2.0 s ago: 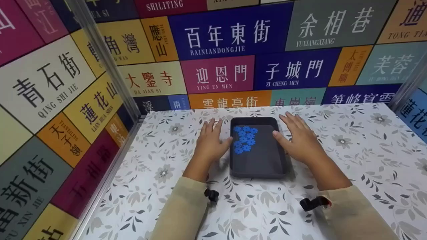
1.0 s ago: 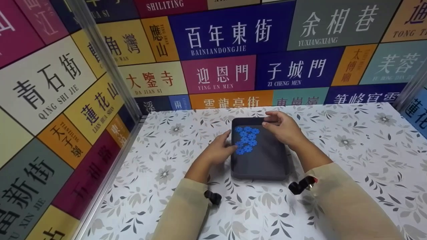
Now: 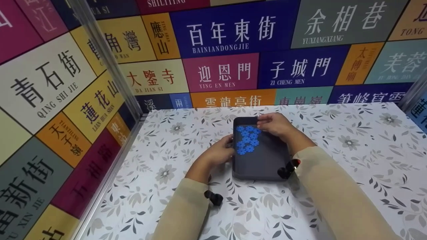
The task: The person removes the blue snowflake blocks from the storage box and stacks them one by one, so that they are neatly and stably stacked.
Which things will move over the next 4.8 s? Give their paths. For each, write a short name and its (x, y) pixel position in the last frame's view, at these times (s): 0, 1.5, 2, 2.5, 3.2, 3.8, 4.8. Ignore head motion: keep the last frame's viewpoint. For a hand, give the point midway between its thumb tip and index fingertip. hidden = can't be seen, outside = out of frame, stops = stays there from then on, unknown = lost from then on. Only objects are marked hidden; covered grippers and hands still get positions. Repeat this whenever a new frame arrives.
blue snowflake block: (256, 131) (256, 130) (254, 124) (270, 120) (297, 130) (297, 138) (298, 139)
right hand: (261, 120) (261, 126) (260, 118) (277, 112) (303, 123) (303, 131) (305, 131)

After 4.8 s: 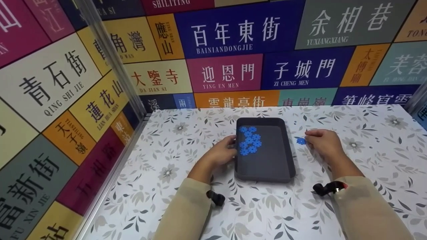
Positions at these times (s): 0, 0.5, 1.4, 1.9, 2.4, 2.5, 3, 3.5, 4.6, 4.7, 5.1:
blue snowflake block: (257, 143) (257, 143) (257, 143) (257, 143) (257, 143) (257, 143) (257, 143) (257, 143) (257, 142) (258, 141) (268, 132)
right hand: (308, 132) (302, 127) (277, 131) (269, 134) (261, 131) (261, 130) (261, 135) (261, 139) (262, 139) (262, 137) (274, 126)

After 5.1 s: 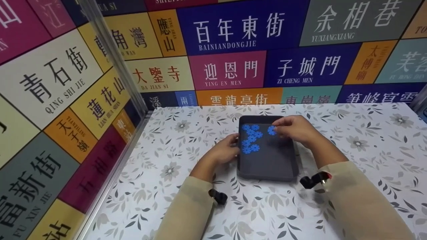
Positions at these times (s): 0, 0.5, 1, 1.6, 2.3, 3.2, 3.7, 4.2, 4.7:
blue snowflake block: (272, 131) (290, 132) (304, 134) (304, 138) stops
right hand: (277, 125) (297, 125) (310, 127) (311, 132) (312, 132) (308, 126) (293, 125) (281, 124) (271, 118)

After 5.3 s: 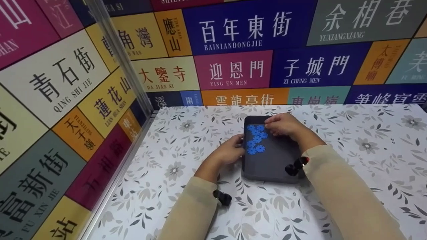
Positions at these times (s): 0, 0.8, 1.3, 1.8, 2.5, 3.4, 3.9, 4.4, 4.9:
blue snowflake block: (264, 135) (264, 135) (264, 134) (264, 132) (276, 120) (311, 137) stops
right hand: (268, 123) (268, 131) (270, 130) (268, 126) (283, 113) (318, 130) stops

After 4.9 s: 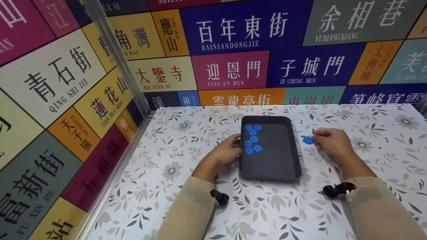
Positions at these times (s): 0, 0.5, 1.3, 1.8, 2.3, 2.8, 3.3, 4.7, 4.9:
blue snowflake block: (257, 148) (257, 148) (257, 148) (257, 148) (257, 148) (257, 148) (257, 148) (257, 141) (262, 136)
right hand: (315, 132) (312, 127) (293, 127) (282, 124) (269, 117) (261, 131) (262, 141) (264, 136) (267, 130)

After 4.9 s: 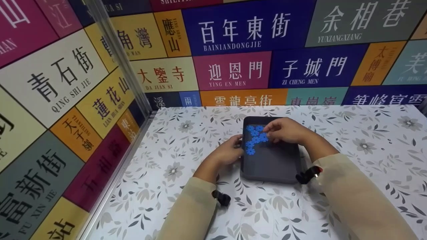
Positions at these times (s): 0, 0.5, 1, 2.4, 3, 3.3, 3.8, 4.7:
blue snowflake block: (264, 137) (287, 133) (308, 135) (310, 140) (310, 141) (310, 141) hidden hidden
right hand: (269, 131) (294, 126) (315, 129) (317, 134) (316, 131) (309, 128) (296, 129) (262, 121)

